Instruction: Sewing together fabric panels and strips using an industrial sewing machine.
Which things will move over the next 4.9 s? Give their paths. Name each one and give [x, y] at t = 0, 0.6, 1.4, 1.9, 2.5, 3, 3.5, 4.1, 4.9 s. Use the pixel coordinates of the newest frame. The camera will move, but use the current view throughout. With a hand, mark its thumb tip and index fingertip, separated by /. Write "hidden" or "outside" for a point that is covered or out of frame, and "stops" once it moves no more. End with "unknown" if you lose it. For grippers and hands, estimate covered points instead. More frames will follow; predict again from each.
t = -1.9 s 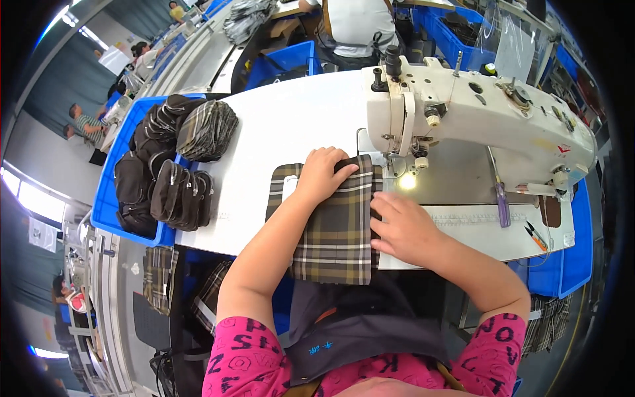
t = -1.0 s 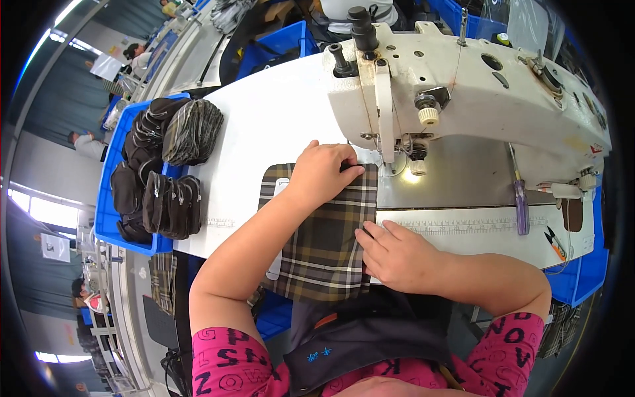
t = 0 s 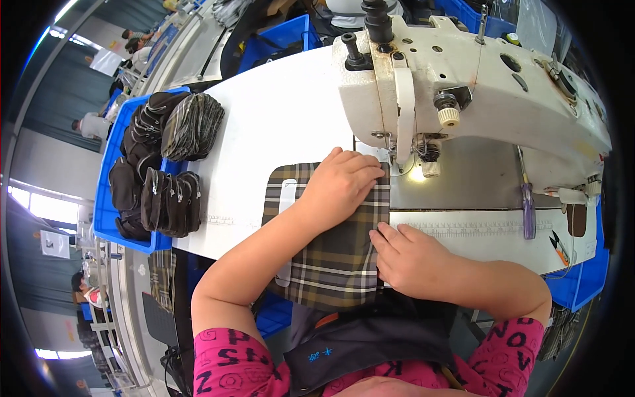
plaid panel with white strip: [327, 232] [335, 228] [333, 226] [334, 222] [333, 212] [332, 188] [335, 164] [334, 150] [339, 154]
left hand: [371, 184]/[378, 173] [380, 188]/[389, 167] [376, 210]/[389, 185] [376, 248]/[387, 231] [373, 249]/[390, 224] [374, 215]/[389, 192] [379, 184]/[386, 164] [380, 207]/[387, 182] [371, 216]/[390, 205]
right hand: [387, 267]/[382, 249] [398, 262]/[392, 243] [397, 274]/[393, 249] [396, 282]/[393, 254] [399, 275]/[400, 256] [391, 264]/[399, 239] [393, 237]/[402, 210] [393, 233]/[402, 204] [411, 235]/[400, 212]

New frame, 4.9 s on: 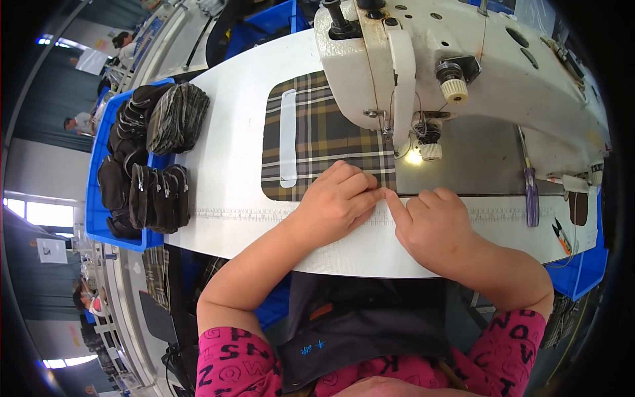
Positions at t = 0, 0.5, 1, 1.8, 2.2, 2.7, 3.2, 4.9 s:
plaid panel with white strip: [329, 137] [324, 129] [320, 106] [310, 94] [310, 95] [308, 97] [352, 266] [537, 355]
left hand: [366, 202]/[386, 191] [357, 195]/[383, 184] [358, 162]/[380, 155] [352, 142]/[377, 137] [353, 144]/[375, 137] [341, 123]/[348, 102] [349, 313]/[369, 296] [188, 229]/[188, 220]
right hand: [408, 221]/[396, 198] [413, 211]/[399, 188] [413, 191]/[398, 163] [413, 183]/[397, 163] [412, 183]/[398, 164] [407, 171]/[402, 162] [391, 277]/[381, 272] [456, 226]/[460, 205]

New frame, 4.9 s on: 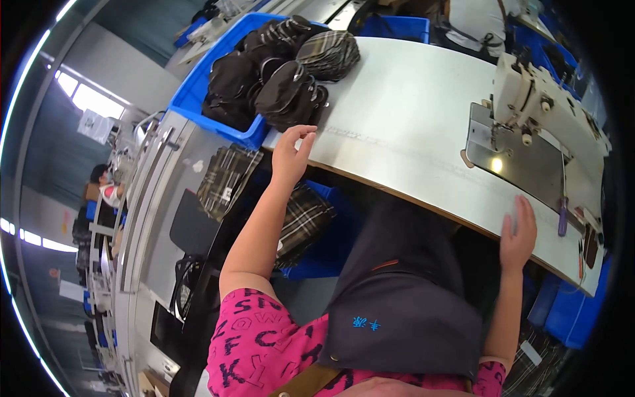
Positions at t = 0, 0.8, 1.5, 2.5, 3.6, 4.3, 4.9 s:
plain plaid panel: hidden hidden [544, 371] [547, 370] [525, 215] [393, 103] [379, 95]
plain plaid panel: hidden hidden hidden hidden [514, 245] [385, 75] hidden
left hand: [312, 136]/[312, 130] [478, 218]/[497, 205] [481, 221]/[506, 202] [480, 223]/[509, 207] [441, 201]/[451, 192] [406, 153]/[413, 127] [392, 130]/[384, 123]

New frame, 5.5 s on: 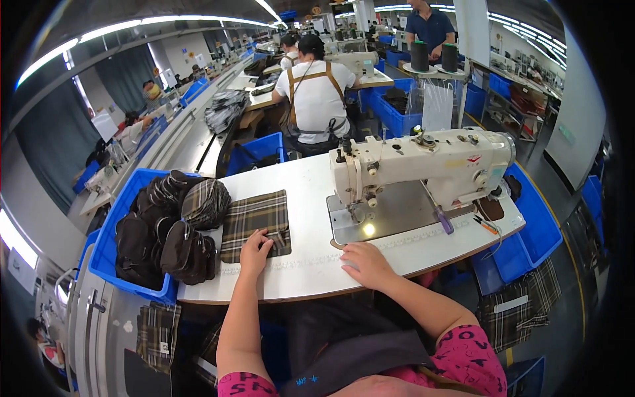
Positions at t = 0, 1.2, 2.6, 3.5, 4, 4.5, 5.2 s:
plain plaid panel: [255, 226] [311, 245] [308, 249] [351, 241] hidden hidden hidden
plaid panel with white strip: hidden [221, 353] [166, 288] [317, 268] [320, 276] [319, 275] [322, 271]
left hand: [271, 241]/[267, 245] [286, 284]/[281, 273] [150, 283]/[141, 277] [333, 230]/[322, 225] [338, 229]/[332, 228] [338, 229]/[330, 229] [344, 238]/[351, 226]
right hand: [345, 268]/[345, 259] [351, 264]/[349, 248] [346, 268]/[343, 251] [362, 285]/[359, 271] [364, 290]/[361, 274] [364, 287]/[359, 272] [368, 282]/[364, 268]

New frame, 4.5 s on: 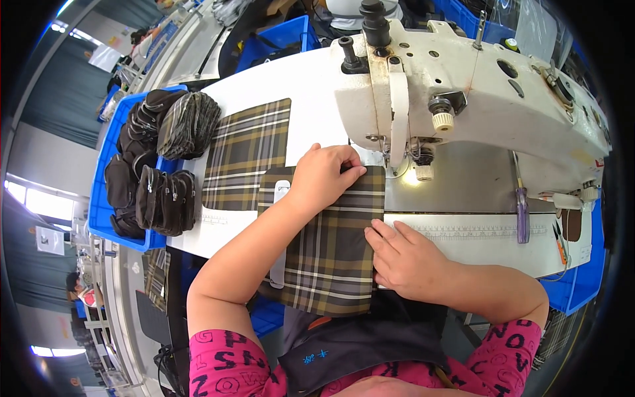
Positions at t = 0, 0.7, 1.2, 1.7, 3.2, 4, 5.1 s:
plaid panel with white strip: [322, 239] [327, 235] [330, 231] [329, 230] [329, 194] [329, 157] [331, 155]
left hand: [363, 172]/[351, 168] [369, 191]/[383, 174] [371, 186]/[385, 169] [371, 192]/[384, 172] [371, 216]/[385, 192] [374, 172]/[375, 153] [373, 214]/[383, 197]
right hand: [378, 277]/[378, 252] [386, 272]/[387, 248] [392, 269]/[391, 245] [395, 266]/[392, 246] [392, 257]/[394, 238] [388, 228]/[396, 200] [409, 237]/[390, 218]

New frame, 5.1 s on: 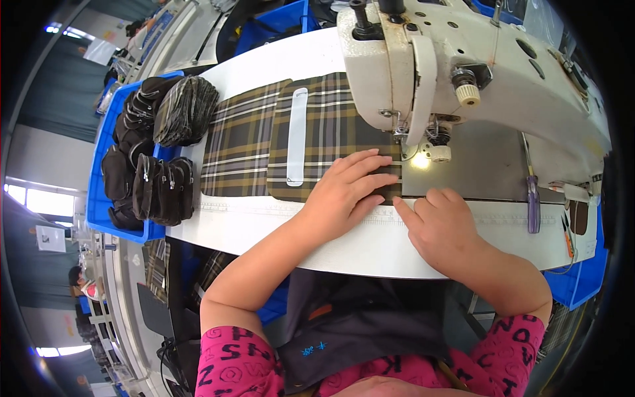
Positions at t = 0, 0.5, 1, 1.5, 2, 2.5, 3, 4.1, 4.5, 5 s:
plaid panel with white strip: [335, 136] [333, 123] [330, 104] [325, 98] [325, 98] [324, 98] [305, 168] [515, 325] [516, 364] [516, 364]
left hand: [381, 198]/[391, 181] [379, 183]/[394, 160] [379, 154]/[380, 134] [381, 140]/[384, 127] [379, 142]/[382, 130] [384, 137]/[386, 118] [347, 218]/[360, 189] [354, 309]/[374, 293] [254, 205]/[255, 192] [275, 170]/[266, 172]
right hand: [418, 223]/[399, 203] [419, 210]/[403, 185] [422, 187]/[407, 163] [420, 186]/[406, 164] [419, 187]/[408, 166] [421, 184]/[412, 167] [378, 298]/[378, 283] [521, 353]/[523, 357] [530, 265]/[545, 255] [384, 217]/[387, 203]

